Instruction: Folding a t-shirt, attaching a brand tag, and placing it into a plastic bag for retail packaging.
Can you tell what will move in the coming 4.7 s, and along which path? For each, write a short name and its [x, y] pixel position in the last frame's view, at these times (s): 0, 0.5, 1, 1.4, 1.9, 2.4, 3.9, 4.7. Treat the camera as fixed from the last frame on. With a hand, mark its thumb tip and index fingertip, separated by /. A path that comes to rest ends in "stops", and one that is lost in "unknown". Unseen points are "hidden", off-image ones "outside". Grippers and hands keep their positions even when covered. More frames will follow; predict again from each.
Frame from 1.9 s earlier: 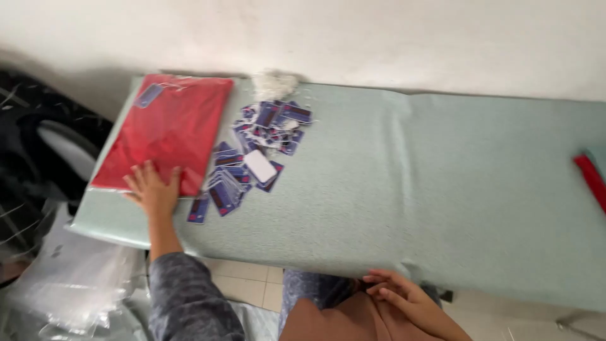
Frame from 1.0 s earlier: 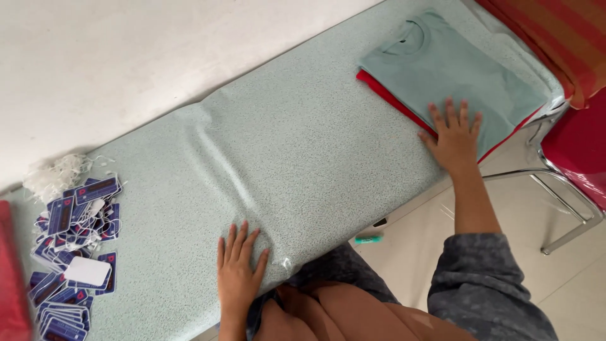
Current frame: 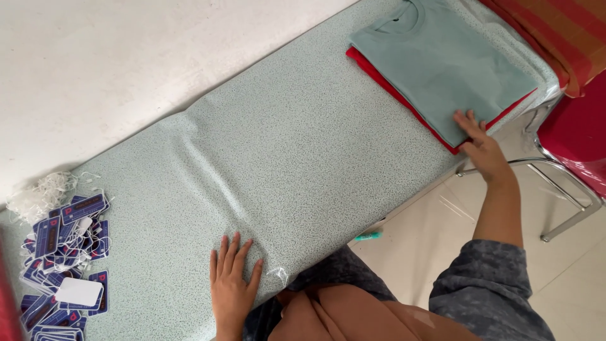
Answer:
sage green t-shirt: [443, 68] [435, 71] [436, 72] [424, 58] [323, 92] [263, 181] [302, 140] [284, 199]
unbagged folded red t-shirt: [400, 99] [386, 104] [404, 110] stops
left hand: [261, 263]/[250, 240] [262, 262]/[251, 240] [261, 262]/[251, 241] [261, 263]/[251, 242] [239, 265]/[225, 250] [298, 267]/[274, 241] [180, 340]/[202, 292] [230, 317]/[221, 317]
right hand: [467, 150]/[454, 116] [423, 143]/[421, 129] [415, 137]/[415, 111] [432, 80]/[446, 81] [295, 159]/[280, 145] [248, 183]/[233, 161] [244, 203]/[255, 193] [295, 152]/[295, 143]

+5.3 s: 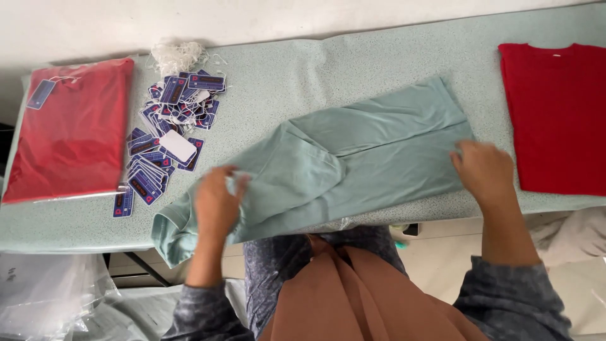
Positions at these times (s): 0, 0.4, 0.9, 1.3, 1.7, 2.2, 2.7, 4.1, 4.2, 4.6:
sage green t-shirt: [322, 166] [325, 165] [310, 125] [309, 144] [311, 153] [311, 185] [324, 193] [327, 132] stops
left hand: [245, 178]/[237, 170] [221, 174]/[218, 173] [135, 35]/[121, 16] [267, 215]/[253, 190] [229, 219]/[231, 218] outside outside [217, 116]/[217, 111] [210, 112]/[211, 107] [141, 204]/[136, 187]
right hand: [455, 153]/[460, 150] [446, 123]/[446, 123] [453, 36]/[463, 14] [441, 145]/[432, 124] [474, 151]/[470, 138] [538, 205]/[517, 208] [560, 244]/[540, 242] [415, 97]/[421, 75] [422, 100]/[429, 78] [482, 179]/[488, 173]

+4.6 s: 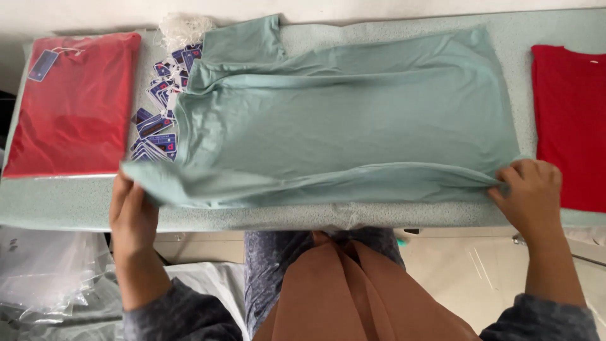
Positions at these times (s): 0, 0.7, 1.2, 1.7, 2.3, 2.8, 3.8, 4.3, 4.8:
sage green t-shirt: [341, 125] [342, 152] [346, 131] [341, 128] [332, 135] [334, 139] [337, 136] [337, 136] [343, 137]
left hand: [146, 189]/[141, 172] [133, 251]/[146, 248] [178, 120]/[161, 106] [192, 206]/[175, 203] [179, 206]/[168, 213] [171, 149]/[218, 157] [179, 211]/[167, 212] [302, 174]/[300, 157] [301, 173]/[288, 169]
right hand: [497, 187]/[504, 181] [553, 215]/[531, 210] [509, 157]/[518, 156] [329, 160]/[322, 142] [256, 120]/[268, 104] [263, 190]/[252, 182] [493, 176]/[489, 160] [503, 166]/[504, 160] [505, 159]/[508, 152]

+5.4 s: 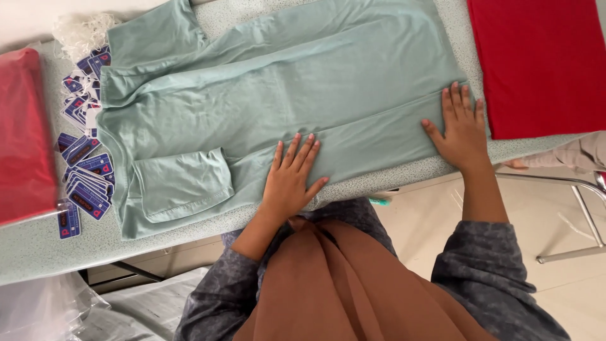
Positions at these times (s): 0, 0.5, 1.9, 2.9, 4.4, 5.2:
sage green t-shirt: [284, 114] [290, 110] [284, 113] [278, 108] [293, 124] [288, 129]
left hand: [328, 178]/[318, 142] [356, 176]/[351, 145] [213, 170]/[197, 152] [111, 45]/[97, 41] [108, 112]/[108, 95] [126, 162]/[133, 154]
right hand: [423, 121]/[445, 90] [381, 133]/[392, 102] [237, 194]/[211, 184] [372, 16]/[365, 1] [443, 35]/[414, 24] [452, 61]/[425, 41]

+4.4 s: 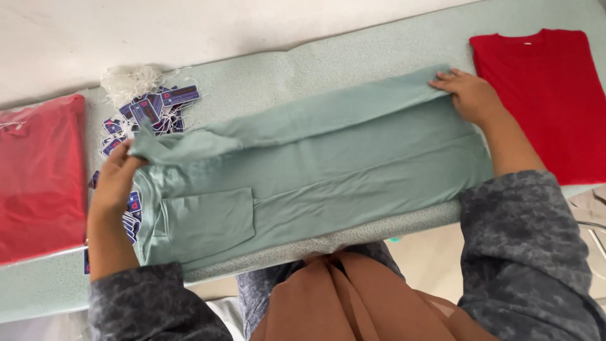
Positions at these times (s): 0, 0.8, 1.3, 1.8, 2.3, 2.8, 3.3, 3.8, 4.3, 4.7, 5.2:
sage green t-shirt: [317, 170] [312, 174] [319, 172] [323, 169] [324, 174] [328, 179] [325, 179] [321, 179] [320, 178] [325, 177] [328, 172]
left hand: [149, 158]/[151, 142] [160, 204]/[167, 196] [174, 191]/[171, 193] [174, 181]/[160, 166] [191, 203]/[169, 179] [175, 182]/[167, 178] [161, 167]/[148, 161] [204, 190]/[182, 168] [232, 187]/[210, 160] [167, 205]/[139, 179] [165, 284]/[164, 291]
right hand: [458, 92]/[431, 82] [467, 115]/[441, 96] [250, 168]/[242, 159] [243, 171]/[233, 163] [255, 173]/[243, 155] [232, 208]/[216, 188] [229, 218]/[213, 194] [209, 216]/[200, 188] [328, 147]/[331, 119] [373, 145]/[378, 116] [264, 277]/[246, 243]

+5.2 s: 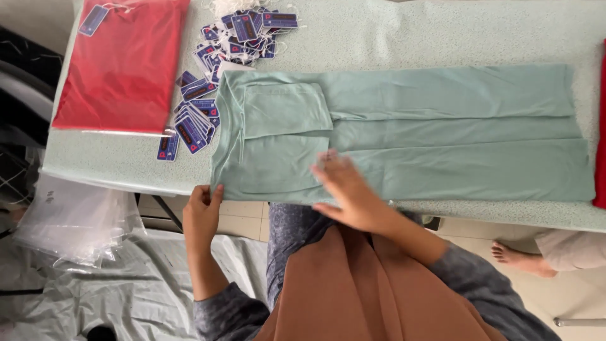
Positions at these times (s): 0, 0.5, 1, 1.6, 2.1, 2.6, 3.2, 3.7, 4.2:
sage green t-shirt: [393, 135] [390, 148] [384, 156] [432, 152] [404, 147] [414, 136] [419, 137] [421, 138] [424, 137]
left hand: [219, 187]/[214, 194] [190, 195]/[222, 182] [231, 142]/[210, 107] [466, 80]/[458, 53] [381, 109]/[363, 91] [393, 36]/[386, 33] [383, 152]/[367, 161] [359, 197]/[352, 166] [348, 209]/[339, 173]
right hand: [314, 206]/[311, 167] [243, 219]/[221, 200] [350, 208]/[339, 219] [575, 155]/[560, 145] [497, 81]/[498, 73] [509, 63]/[513, 59] [498, 200]/[507, 198] [489, 234]/[499, 218] [474, 122]/[471, 126]

